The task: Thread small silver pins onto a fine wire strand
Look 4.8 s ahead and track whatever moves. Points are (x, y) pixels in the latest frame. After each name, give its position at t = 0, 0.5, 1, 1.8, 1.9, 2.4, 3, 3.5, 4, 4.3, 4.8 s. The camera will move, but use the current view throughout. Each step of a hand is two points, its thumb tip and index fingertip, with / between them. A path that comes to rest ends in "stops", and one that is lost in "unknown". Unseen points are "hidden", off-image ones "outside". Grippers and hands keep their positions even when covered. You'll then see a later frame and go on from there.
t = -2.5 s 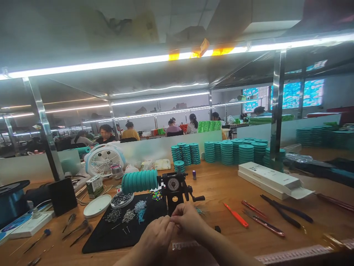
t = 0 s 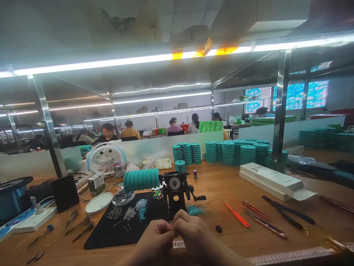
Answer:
left hand: (174, 230)/(171, 238) (175, 230)/(176, 236) (177, 229)/(171, 240) (173, 229)/(170, 234) (175, 228)/(170, 234) (177, 228)/(174, 232) (167, 231)/(173, 237) (175, 226)/(173, 235) (180, 227)/(178, 232) (181, 229)/(178, 231) (183, 227)/(180, 230)
right hand: (179, 234)/(175, 239) (175, 219)/(173, 223) (179, 231)/(175, 236) (189, 240)/(176, 234) (183, 237)/(175, 236) (182, 230)/(181, 243) (177, 217)/(176, 222) (180, 212)/(176, 209) (179, 227)/(182, 237) (178, 231)/(182, 242) (178, 240)/(182, 248)

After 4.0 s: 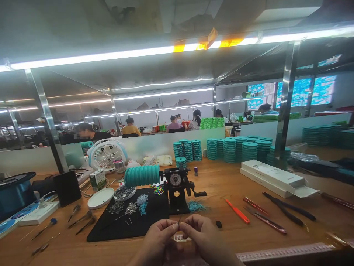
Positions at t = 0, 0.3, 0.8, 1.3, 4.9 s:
fine wire strand with small metal pin: (179, 222) (180, 221) (182, 220) (182, 223) (176, 237)
left hand: (181, 222)/(178, 227) (181, 224)/(178, 225) (183, 222)/(180, 225) (182, 224)/(181, 228) (178, 233)/(174, 240)
right hand: (180, 222)/(183, 231) (179, 226)/(182, 237) (179, 234)/(182, 243) (191, 241)/(193, 254) unknown

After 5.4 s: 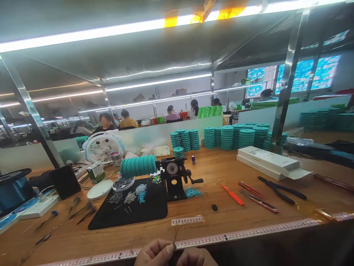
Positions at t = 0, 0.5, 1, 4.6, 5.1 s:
fine wire strand with small metal pin: (173, 228) (173, 235) (167, 210) hidden (173, 251)

